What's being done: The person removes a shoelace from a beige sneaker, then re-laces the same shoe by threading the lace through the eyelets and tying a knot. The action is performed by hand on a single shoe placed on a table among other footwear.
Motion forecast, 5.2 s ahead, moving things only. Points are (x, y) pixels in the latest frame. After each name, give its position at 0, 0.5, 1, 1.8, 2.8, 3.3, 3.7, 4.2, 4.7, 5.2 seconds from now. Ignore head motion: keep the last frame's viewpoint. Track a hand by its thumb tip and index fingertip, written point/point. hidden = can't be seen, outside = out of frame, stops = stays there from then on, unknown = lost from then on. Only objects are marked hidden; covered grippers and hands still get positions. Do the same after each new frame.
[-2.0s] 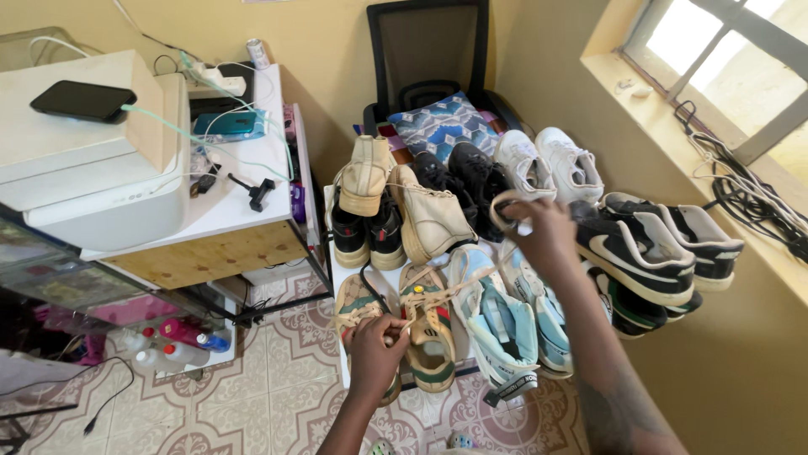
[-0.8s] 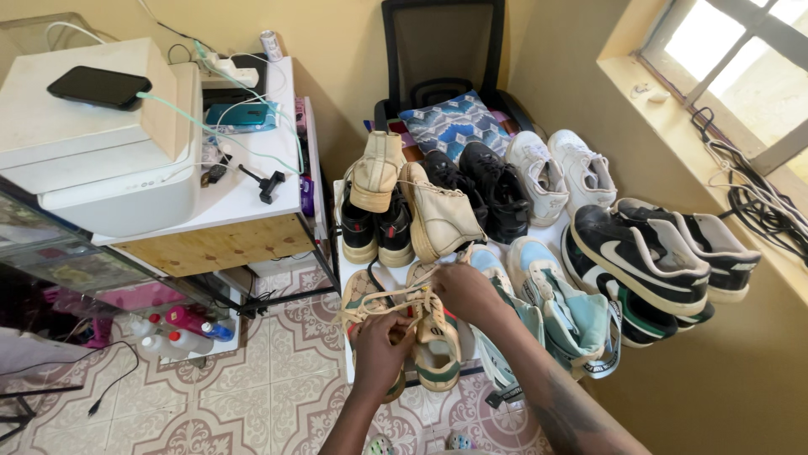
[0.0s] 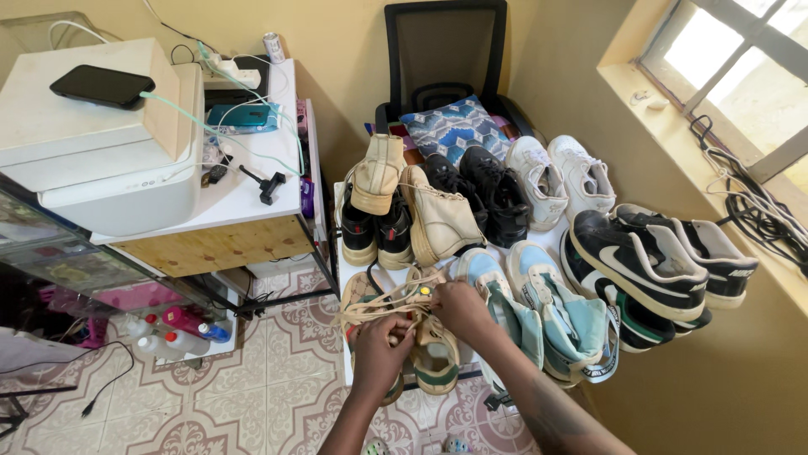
beige shoelace: (401, 298) (401, 299) (403, 299) (414, 302) (417, 300) (410, 297) (431, 302) (411, 298) (404, 304) (437, 299)
left hand: (413, 334)/(410, 329) (415, 334)/(413, 330) (414, 336)/(409, 332) (408, 316)/(403, 319) (401, 281)/(411, 273) (383, 270)/(390, 267) (428, 299)/(434, 299) (376, 182)/(375, 181) (355, 263)/(333, 227) (413, 326)/(410, 309)
right hand: (439, 304)/(443, 307) (429, 300)/(444, 306) (436, 311)/(448, 305) (429, 331)/(445, 320) (449, 333)/(454, 322) (452, 330)/(456, 326) (452, 329)/(458, 325) (448, 334)/(453, 326) (433, 328)/(426, 314) (464, 288)/(458, 290)

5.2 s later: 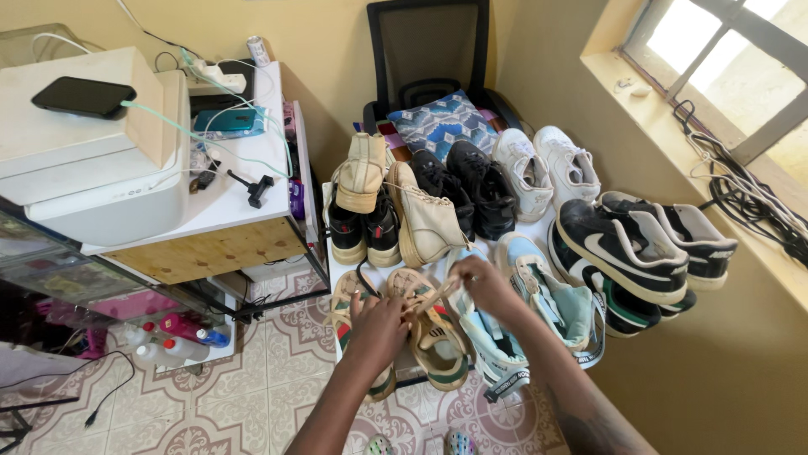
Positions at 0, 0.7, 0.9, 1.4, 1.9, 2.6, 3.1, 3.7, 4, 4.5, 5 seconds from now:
beige shoelace: (431, 297) (451, 306) (472, 296) (484, 292) (479, 295) (476, 296) (480, 294) (480, 292) (477, 296) (445, 295) (474, 296)
left hand: (406, 325)/(403, 308) (444, 376)/(451, 377) (452, 387)/(470, 378) (408, 316)/(406, 310) (414, 328)/(402, 308) (422, 337)/(407, 309) (413, 331)/(408, 313) (419, 334)/(408, 313) (413, 329)/(409, 315) (423, 334)/(410, 307) (414, 331)/(405, 318)
right hand: (457, 285)/(451, 287) (487, 277)/(471, 270) (435, 310)/(421, 309) (431, 314)/(418, 303) (425, 315)/(415, 303) (424, 311)/(423, 307) (428, 318)/(418, 314) (425, 308)/(419, 301) (429, 320)/(421, 313) (466, 258)/(462, 254) (428, 318)/(419, 313)

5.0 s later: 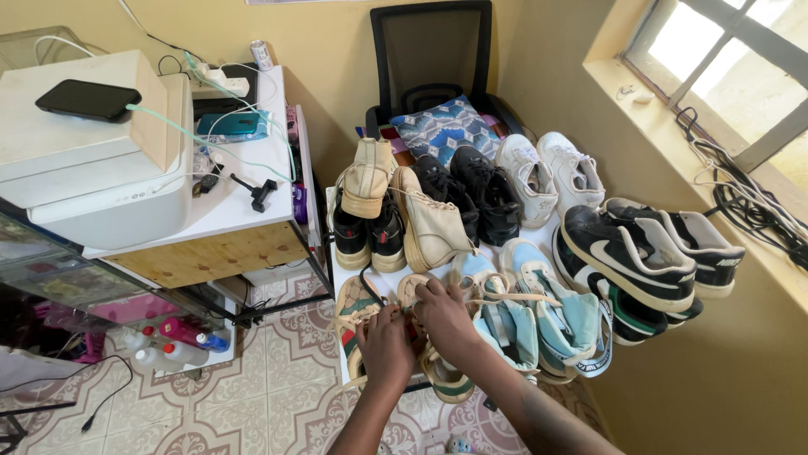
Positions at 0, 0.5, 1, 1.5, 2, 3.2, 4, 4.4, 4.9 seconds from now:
beige shoelace: (477, 298) (459, 279) (457, 289) (479, 289) (451, 297) (442, 306) (443, 316) (444, 316) (445, 303)
left hand: (416, 334)/(407, 321) (427, 335)/(413, 310) (429, 334)/(415, 308) (416, 335)/(411, 320) (427, 337)/(412, 312) (436, 316)/(435, 310) (429, 313)/(438, 313) (433, 310)/(433, 307) (428, 301)/(438, 292)
right hand: (431, 321)/(422, 316) (496, 225)/(492, 223) (491, 239)/(488, 219) (435, 321)/(425, 314) (459, 266)/(455, 255) (441, 335)/(450, 326) (456, 331)/(460, 320) stops

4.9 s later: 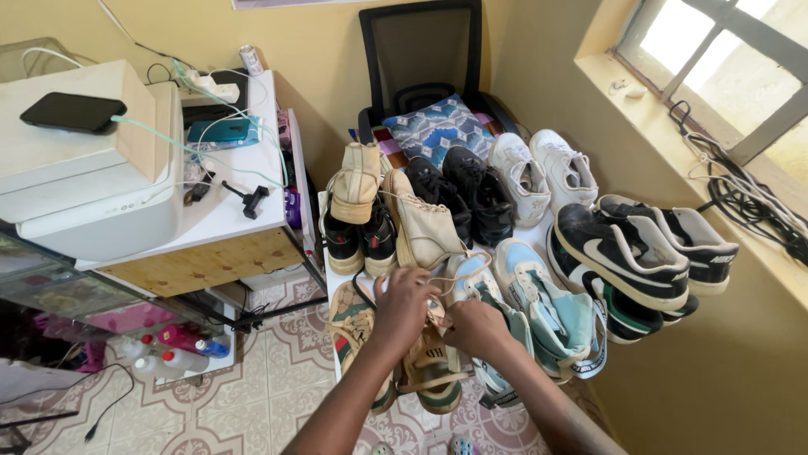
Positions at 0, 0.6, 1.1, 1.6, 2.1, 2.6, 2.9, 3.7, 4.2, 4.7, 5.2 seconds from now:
beige shoelace: (438, 306) (421, 305) (411, 301) (437, 307) (415, 290) (417, 303) (432, 305) (399, 311) (384, 311) (398, 311) (459, 294)
left hand: (421, 304)/(431, 295) (391, 300)/(404, 291) (372, 273)/(382, 276) (421, 308)/(425, 308) (374, 256)/(372, 255) (379, 304)/(390, 266) (416, 310)/(425, 304) (387, 311)/(359, 288) (408, 337)/(402, 326) (397, 340)/(402, 310) (406, 333)/(403, 321)
right hand: (448, 338)/(456, 327) (450, 333)/(454, 328) (450, 334)/(456, 327) (447, 337)/(458, 330) (454, 332)/(455, 329) (451, 332)/(452, 328) (451, 334)/(454, 330) (435, 333)/(444, 326) (434, 318)/(428, 300) (417, 314)/(416, 311) (515, 257)/(497, 251)

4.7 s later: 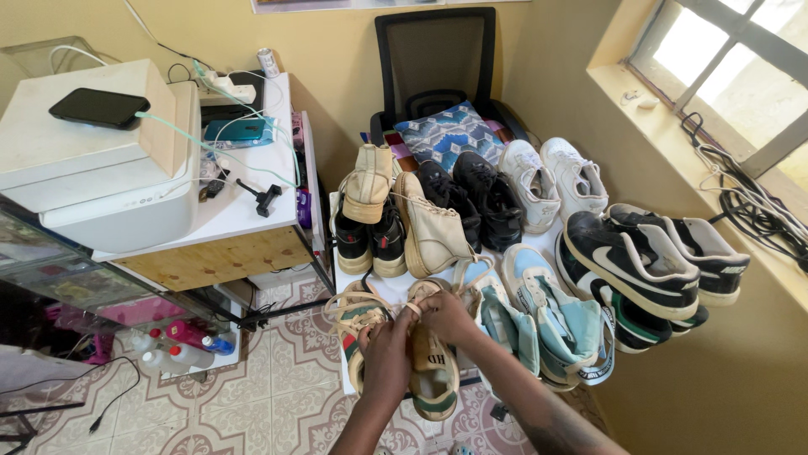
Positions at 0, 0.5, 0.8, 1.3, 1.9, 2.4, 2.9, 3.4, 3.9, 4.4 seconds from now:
beige shoelace: (404, 311) (465, 295) (479, 301) (479, 305) (447, 305) (480, 299) (457, 284) (476, 280) (502, 227) (470, 273)
left hand: (402, 339)/(408, 310) (412, 333)/(409, 321) (411, 331)/(409, 322) (409, 329)/(404, 322) (408, 330)/(404, 329) (404, 334)/(407, 328) (413, 330)/(408, 329) (408, 334)/(406, 329) (416, 328)/(410, 328) (408, 333)/(406, 327)
right hand: (423, 315)/(422, 312) (522, 261)/(504, 254) (438, 301)/(429, 295) (433, 321)/(429, 308) (446, 281)/(447, 279) (421, 311)/(415, 311) (487, 240)/(477, 232) (432, 300)/(421, 301) (534, 163)/(531, 152) (432, 314)/(428, 301)

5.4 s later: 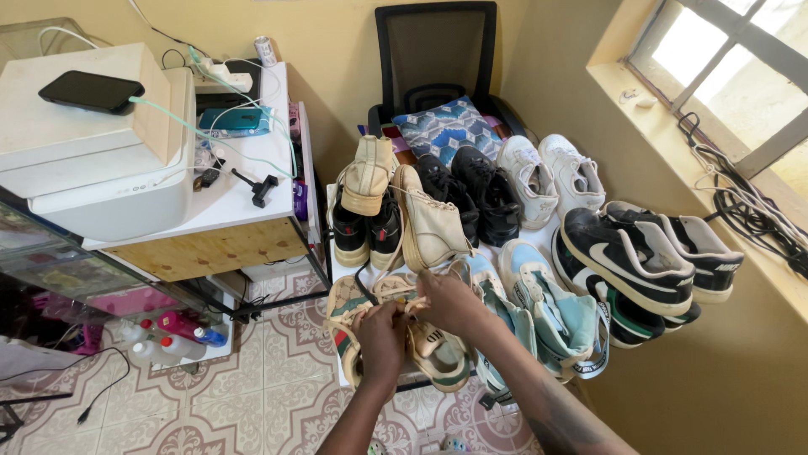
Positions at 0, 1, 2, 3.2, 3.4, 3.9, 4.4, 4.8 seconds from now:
beige shoelace: (407, 301) (338, 278) (429, 284) (352, 256) (356, 241) (340, 249) (312, 228) (299, 252)
left hand: (405, 314)/(405, 314) (235, 255)/(238, 257) (412, 297)/(414, 300) (325, 227)/(334, 217) (295, 228)/(306, 226) (343, 232)/(354, 229) (150, 194)/(168, 191) (222, 186)/(243, 182)
right hand: (421, 313)/(426, 298) (456, 307)/(451, 303) (444, 306)/(446, 306) (358, 308)/(349, 298) (406, 266)/(400, 271) (356, 288)/(359, 218) (447, 236)/(439, 237) (465, 240)/(467, 221)

